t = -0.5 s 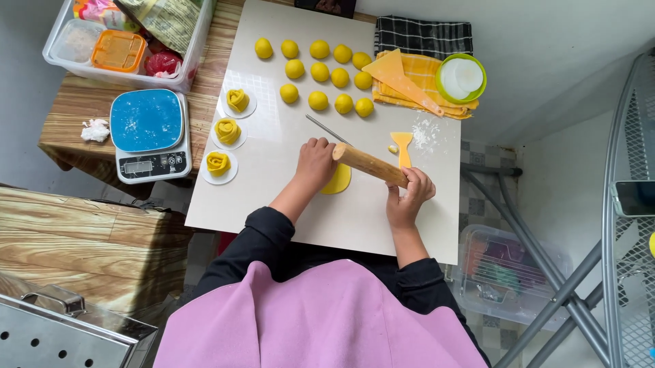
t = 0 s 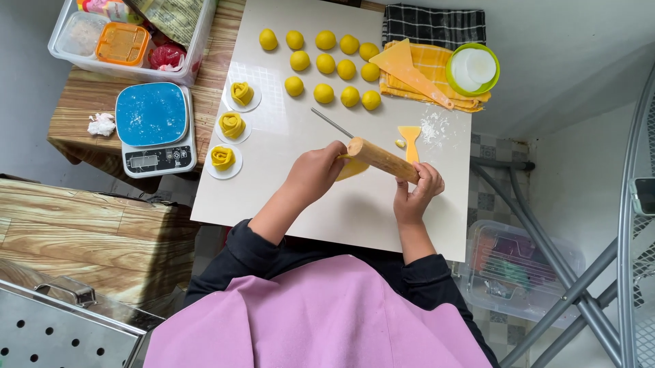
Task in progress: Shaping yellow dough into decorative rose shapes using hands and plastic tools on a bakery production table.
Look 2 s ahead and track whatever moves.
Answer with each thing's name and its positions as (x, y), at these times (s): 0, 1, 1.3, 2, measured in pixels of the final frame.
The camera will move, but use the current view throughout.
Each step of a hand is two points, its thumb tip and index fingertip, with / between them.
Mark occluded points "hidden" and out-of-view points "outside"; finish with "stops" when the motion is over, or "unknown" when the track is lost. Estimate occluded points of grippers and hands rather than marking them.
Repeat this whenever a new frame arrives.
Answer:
wooden rolling pin: (388, 163) (342, 175) (344, 184) (329, 154)
flattened yellow dough disc: (350, 167) (331, 173) stops
left hand: (341, 162)/(343, 156) (322, 171)/(310, 153) (327, 199)/(311, 171) (312, 138)/(291, 115)
right hand: (397, 175)/(415, 165) (350, 189)/(359, 162) (355, 207)/(361, 179) (344, 133)/(342, 119)

